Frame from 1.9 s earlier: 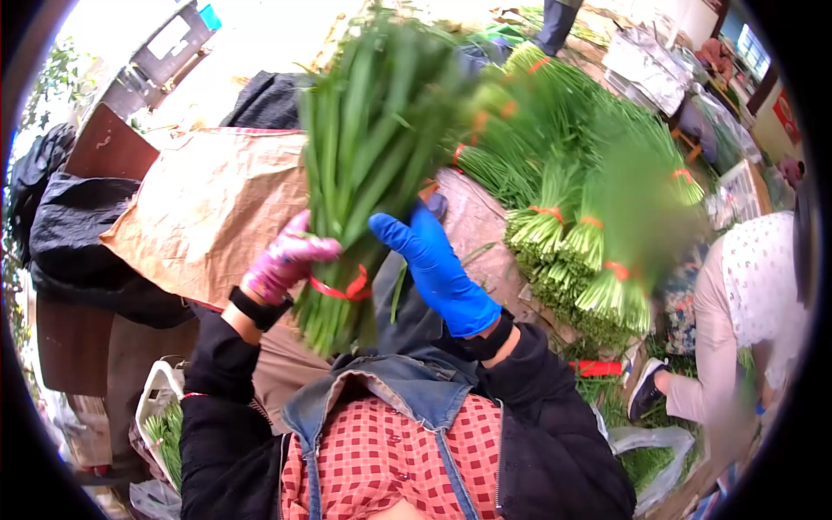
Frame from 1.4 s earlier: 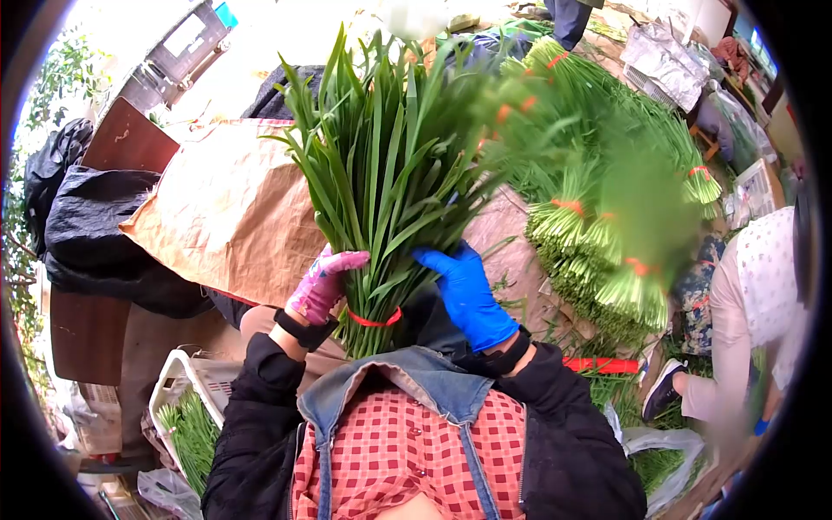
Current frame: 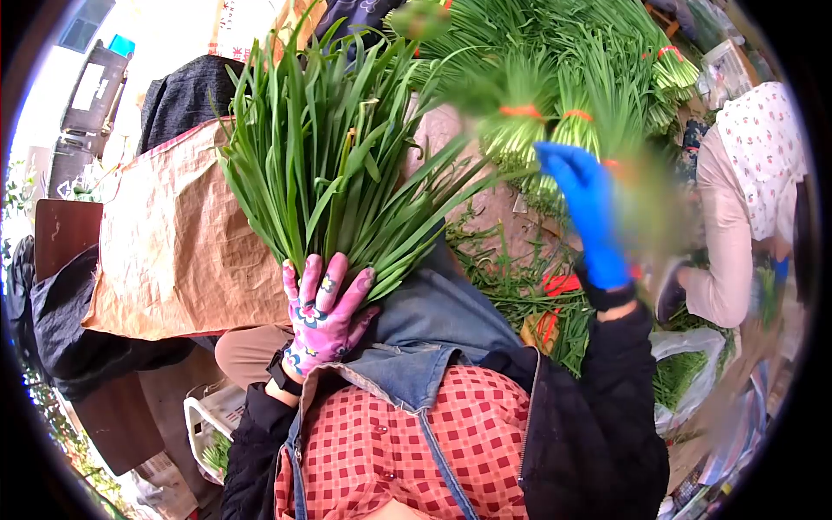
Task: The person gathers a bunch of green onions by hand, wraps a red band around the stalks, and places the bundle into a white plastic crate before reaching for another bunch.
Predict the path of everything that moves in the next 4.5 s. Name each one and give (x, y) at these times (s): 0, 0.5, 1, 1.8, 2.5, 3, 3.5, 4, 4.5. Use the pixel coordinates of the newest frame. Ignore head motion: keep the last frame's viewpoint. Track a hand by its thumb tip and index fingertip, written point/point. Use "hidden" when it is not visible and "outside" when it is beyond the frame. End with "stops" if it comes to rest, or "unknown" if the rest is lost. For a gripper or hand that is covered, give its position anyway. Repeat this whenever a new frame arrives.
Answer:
left hand: (370, 307)/(370, 272) (368, 304)/(368, 271) (367, 302)/(373, 274) (368, 302)/(375, 272) (372, 301)/(381, 270) (377, 301)/(387, 270) (374, 300)/(384, 269) stops
right hand: (548, 157)/(540, 143) (468, 153)/(456, 145) (540, 141)/(540, 140) (525, 150)/(534, 143) (445, 140)/(440, 140) (422, 155)/(414, 127) (396, 152)/(394, 151) (516, 207)/(503, 191) (458, 34)/(442, 40)

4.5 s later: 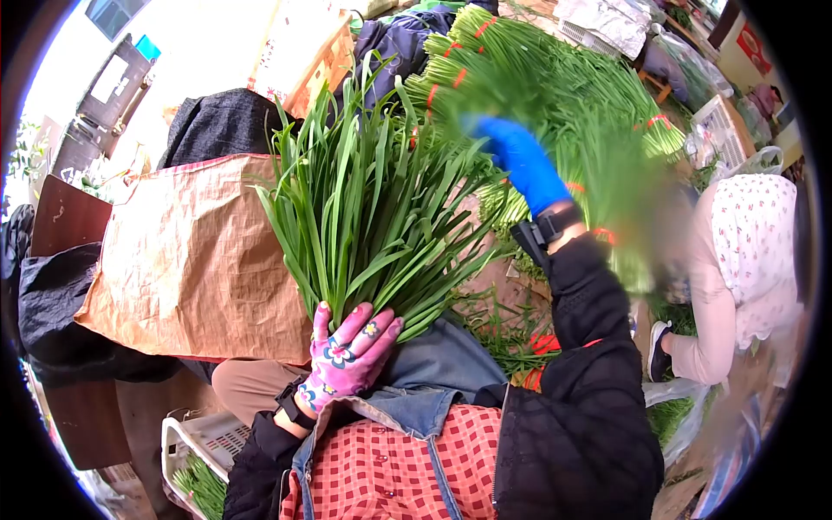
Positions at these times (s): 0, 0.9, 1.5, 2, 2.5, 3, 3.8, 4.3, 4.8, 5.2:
bunch of green onions tied with a red band: (364, 240) (360, 253) (352, 267) (337, 273) (314, 273) (313, 283) (296, 276) (286, 284) stops
left hand: (383, 344)/(396, 318) (392, 359)/(405, 339) (345, 325)/(341, 291) (319, 313)/(324, 292) (329, 317)/(333, 296) (303, 321)/(312, 294) (286, 319)/(303, 299) (287, 312)/(298, 287) (279, 316)/(297, 298) (292, 323)/(297, 290)
right hand: (481, 117)/(467, 119) (397, 277)/(402, 254) (406, 302)/(422, 263) (402, 274)/(404, 255) (340, 319)/(331, 299) (352, 309)/(358, 295) (336, 275)/(340, 265) (317, 305)/(304, 288) (327, 284)/(310, 268) (303, 230)/(290, 200)

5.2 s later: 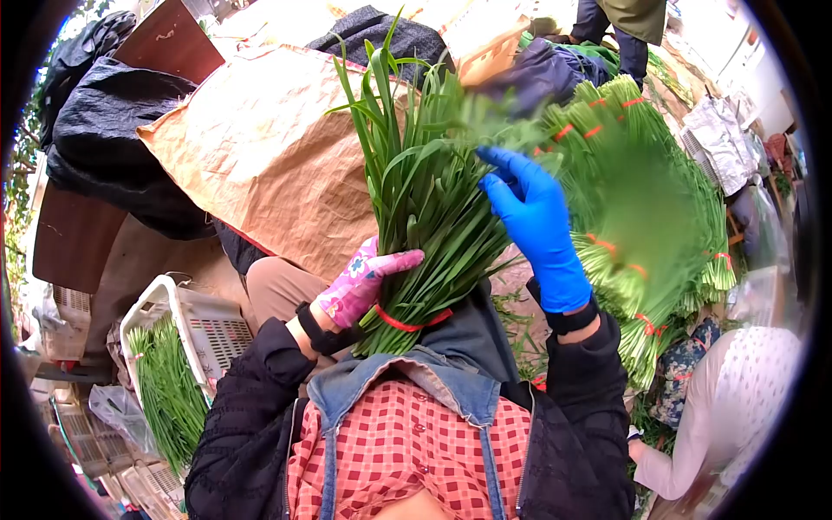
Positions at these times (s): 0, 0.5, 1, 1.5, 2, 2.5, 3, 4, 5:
bunch of green onions tied with a red band: (432, 211) (430, 213) (435, 213) (443, 215) (445, 202) (472, 250) (480, 268) (494, 266) hidden
left hand: (420, 250)/(426, 225) (421, 253)/(429, 231) (428, 261)/(432, 233) (443, 275)/(449, 241) (431, 250)/(438, 223) (457, 316)/(478, 269) (460, 337)/(494, 295) (477, 317)/(500, 286) unknown
right hand: (484, 179)/(482, 150) (473, 174)/(471, 174) (535, 250)/(526, 232) (469, 210)/(468, 207) (534, 244)/(527, 234) (517, 311)/(515, 294) (616, 299)/(619, 278) (574, 298)/(580, 275) (576, 262)/(576, 257)

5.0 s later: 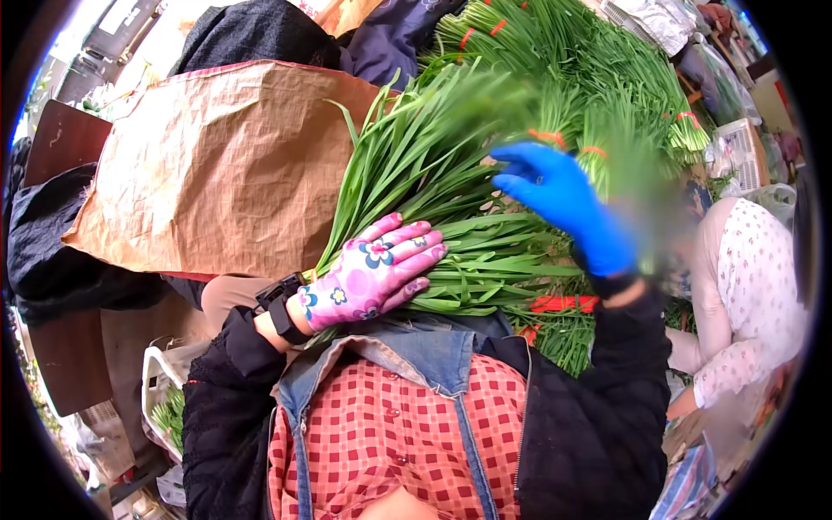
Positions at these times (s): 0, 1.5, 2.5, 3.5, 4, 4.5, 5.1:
bunch of green onions tied with a red band: hidden (421, 221) (417, 212) (430, 221) (408, 240) (399, 229) (360, 213)
right hand: (497, 170)/(500, 162) (513, 180)/(519, 184) (558, 150)/(570, 156) (518, 214)/(523, 201) (436, 235)/(438, 212) (427, 231)/(424, 203) (440, 183)/(445, 166)

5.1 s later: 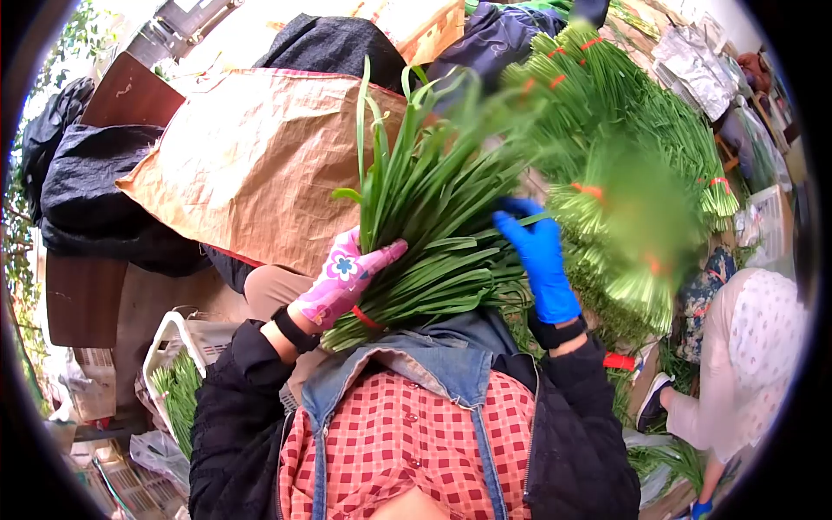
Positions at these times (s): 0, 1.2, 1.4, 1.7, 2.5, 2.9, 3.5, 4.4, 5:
bunch of green onions tied with a red band: (422, 227) (471, 251) (478, 252) (478, 252) (459, 236) (447, 237) (470, 226) (464, 206) (422, 204)
left hand: (402, 242)/(407, 226) (434, 265)/(443, 226) (432, 271)/(452, 233) (437, 254)/(447, 232) (430, 239)/(435, 220) (405, 220)/(413, 213) (454, 306)/(490, 246) (447, 253)/(454, 224) (391, 222)/(399, 200)
right hand: (494, 215)/(500, 202) (519, 239)/(510, 213) (563, 239)/(561, 234) (604, 292)/(608, 285) (548, 234)/(556, 184) (524, 279)/(531, 243) (452, 315)/(454, 277) (487, 229)/(479, 216) (534, 228)/(528, 216)

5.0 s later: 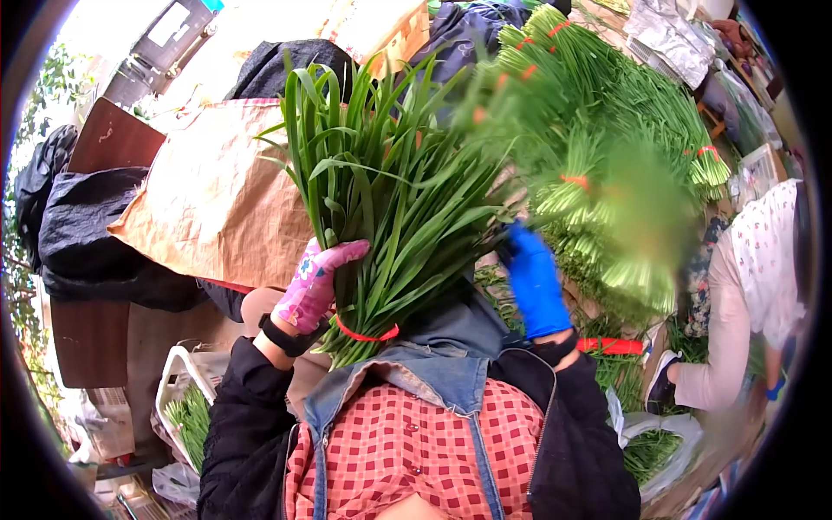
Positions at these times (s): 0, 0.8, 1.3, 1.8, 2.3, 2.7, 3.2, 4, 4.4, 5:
bunch of green onions tied with a red band: (390, 221) (389, 234) (395, 219) (404, 220) (464, 273) (448, 285) (404, 261) (281, 306) (223, 362) (173, 410)
left hand: (360, 243)/(368, 220) (359, 242)/(372, 229) (385, 230)/(396, 216) (385, 224)/(399, 220) (390, 338)/(373, 251) (354, 325)/(360, 255) (329, 268)/(330, 228) (233, 285)/(243, 282) (183, 363)/(153, 343) (146, 445)/(126, 412)
right hand: (513, 227)/(506, 217) (431, 261)/(436, 242) (529, 231)/(530, 210) (483, 233)/(478, 201) (487, 299)/(491, 276) (591, 296)/(592, 282) (608, 269)/(604, 257) (288, 297)/(273, 272) (223, 350)/(211, 324) (186, 392)/(175, 353)

